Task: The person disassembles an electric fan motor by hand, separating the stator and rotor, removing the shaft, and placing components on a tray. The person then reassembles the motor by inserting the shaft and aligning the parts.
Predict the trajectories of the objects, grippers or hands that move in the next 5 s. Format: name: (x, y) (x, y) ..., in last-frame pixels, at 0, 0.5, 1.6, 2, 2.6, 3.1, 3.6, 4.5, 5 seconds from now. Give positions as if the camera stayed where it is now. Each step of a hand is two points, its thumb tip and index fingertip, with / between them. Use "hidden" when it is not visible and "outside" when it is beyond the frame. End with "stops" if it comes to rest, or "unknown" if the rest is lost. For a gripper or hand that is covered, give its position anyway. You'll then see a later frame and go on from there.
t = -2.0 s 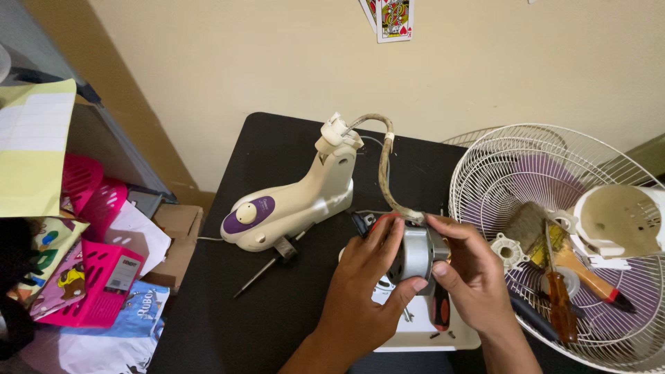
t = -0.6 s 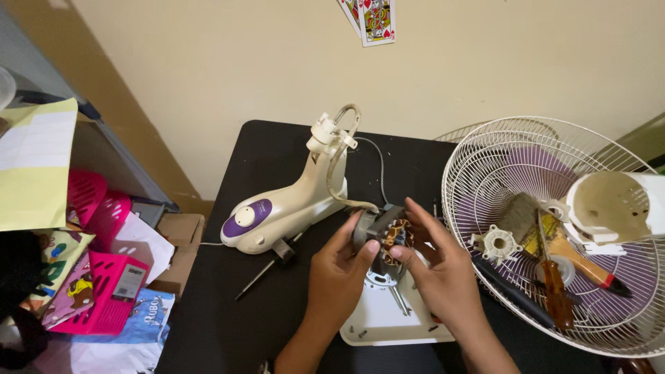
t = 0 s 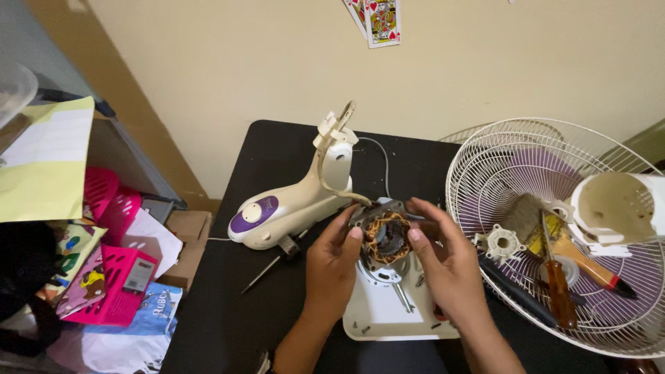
fan motor stator with copper coils and metal housing: (383, 236) (366, 240) (365, 247) (366, 246) (360, 238) (372, 232) (389, 222) (392, 220) (381, 225)
metal rotor with long shaft: (289, 247) (289, 247) (289, 247) (289, 247) (292, 248) (304, 266) (350, 262) (358, 255) (310, 253)
left hand: (359, 230)/(362, 208) (342, 228)/(343, 209) (337, 240)/(343, 220) (337, 245)/(340, 224) (303, 260)/(287, 235) (315, 280)/(301, 248) (364, 276)/(348, 249) (369, 271)/(355, 240) (319, 258)/(305, 240)
right hand: (410, 233)/(413, 206) (388, 241)/(386, 220) (386, 251)/(387, 224) (387, 247)/(387, 222) (378, 245)/(384, 218) (389, 242)/(396, 215) (406, 232)/(413, 207) (407, 231)/(416, 206) (399, 233)/(406, 207)

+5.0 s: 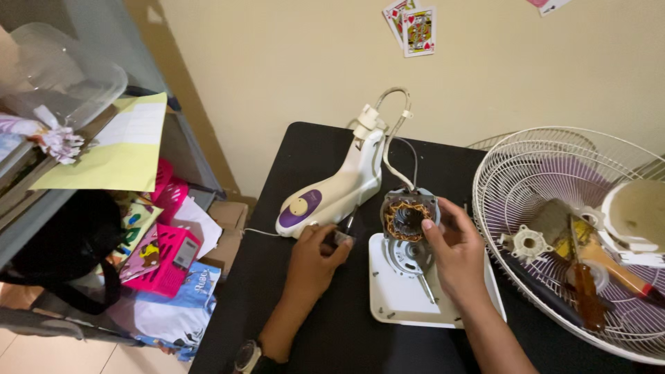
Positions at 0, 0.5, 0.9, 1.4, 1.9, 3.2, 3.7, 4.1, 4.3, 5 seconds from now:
fan motor stator with copper coils and metal housing: (408, 215) (391, 218) (376, 213) (350, 211) (331, 206) (328, 211) (331, 209) (351, 214) (368, 218) (385, 212)
metal rotor with long shaft: (341, 238) (342, 240) (342, 241) (343, 243) (346, 240) (358, 229) (379, 209) (416, 241) (425, 251) (432, 251)
left hand: (349, 243)/(336, 228) (353, 245)/(334, 232) (362, 228)/(351, 196) (341, 218)/(335, 193) (328, 219)/(310, 192) (328, 223)/(309, 197) (329, 222)/(311, 196) (347, 226)/(330, 200) (366, 232)/(346, 203) (384, 226)/(364, 199)
right hand: (425, 223)/(433, 200) (406, 226)/(414, 202) (393, 222)/(398, 198) (371, 214)/(372, 191) (352, 255)/(358, 226) (356, 243)/(370, 229) (378, 226)/(386, 197) (422, 256)/(415, 226) (431, 266)/(418, 234) (440, 274)/(432, 231)

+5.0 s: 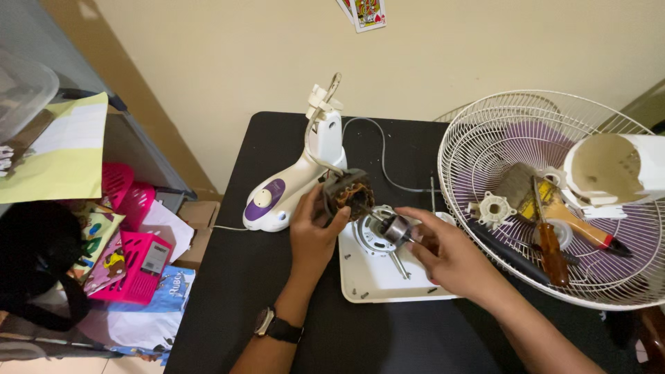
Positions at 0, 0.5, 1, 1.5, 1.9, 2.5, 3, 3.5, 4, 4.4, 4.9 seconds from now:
metal rotor with long shaft: (396, 229) (380, 211) (372, 207) (371, 204) (372, 203) (370, 203) stops
right hand: (407, 251)/(396, 209) (410, 232)/(390, 195) (404, 235)/(384, 194) (396, 228)/(383, 196) (395, 229)/(385, 197) (393, 228)/(384, 197) (383, 221)/(390, 212) (384, 223)/(389, 215) (389, 227)/(388, 215) (382, 221)/(386, 214) (381, 220)/(387, 214)

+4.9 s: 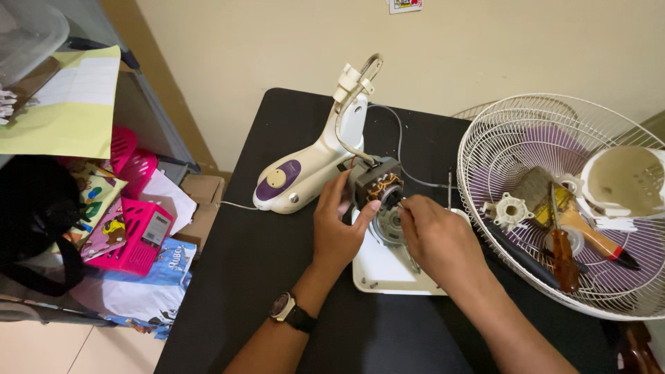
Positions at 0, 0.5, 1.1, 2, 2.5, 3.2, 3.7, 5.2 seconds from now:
fan motor stator with copper coils and metal housing: (376, 184) (377, 183) (377, 182) (376, 183) (389, 187) (383, 186) (381, 188) (383, 191)
left hand: (378, 202)/(353, 168) (377, 203)/(354, 168) (380, 203)/(352, 169) (382, 207)/(351, 172) (396, 215)/(365, 174) (388, 212)/(356, 174) (386, 211)/(357, 173) (394, 217)/(359, 178)

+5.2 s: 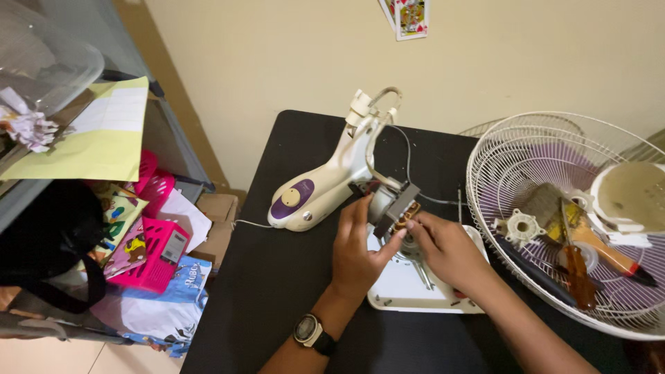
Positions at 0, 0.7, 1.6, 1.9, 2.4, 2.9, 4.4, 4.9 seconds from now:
fan motor stator with copper coils and metal housing: (393, 207) (407, 217) (413, 224) (410, 223) (410, 219) (405, 214) (402, 203) (400, 207)
metal rotor with long shaft: (403, 218) (416, 238) (422, 250) (419, 246) (419, 242) (416, 231) (419, 218) (420, 216)
left hand: (403, 232)/(369, 194) (408, 247)/(378, 202) (412, 255)/(390, 218) (405, 250)/(387, 215) (407, 247)/(383, 206) (410, 240)/(381, 196) (399, 211)/(384, 183) (385, 208)/(388, 187)
right hand: (410, 225)/(405, 224) (433, 222)/(421, 192) (445, 225)/(435, 209) (443, 222)/(433, 211) (438, 222)/(435, 210) (438, 209)/(429, 201) (422, 227)/(422, 216) (399, 247)/(421, 189)

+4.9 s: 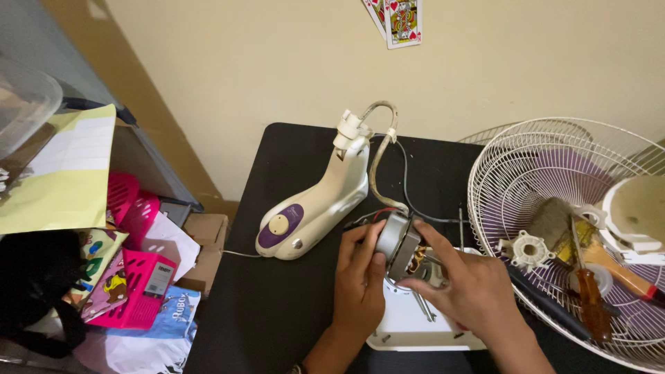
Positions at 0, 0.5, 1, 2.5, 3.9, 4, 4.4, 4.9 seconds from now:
fan motor stator with copper coils and metal housing: (398, 245) (414, 243) (410, 250) (427, 249) (419, 259) (419, 260) (409, 250) (389, 241)
metal rotor with long shaft: (421, 256) (437, 253) (435, 258) (456, 268) hidden hidden hidden (413, 250)
left hand: (381, 252)/(383, 224) (400, 262)/(401, 220) (401, 284)/(396, 223) (424, 280)/(414, 222) (412, 276)/(410, 228) (417, 281)/(411, 229) (429, 284)/(405, 216) (407, 262)/(375, 208)
right hand: (399, 286)/(420, 220) (415, 276)/(438, 216) (414, 286)/(433, 219) (426, 285)/(448, 218) (421, 295)/(449, 232) (419, 299)/(450, 233) (416, 285)/(441, 229) (416, 274)/(439, 231)

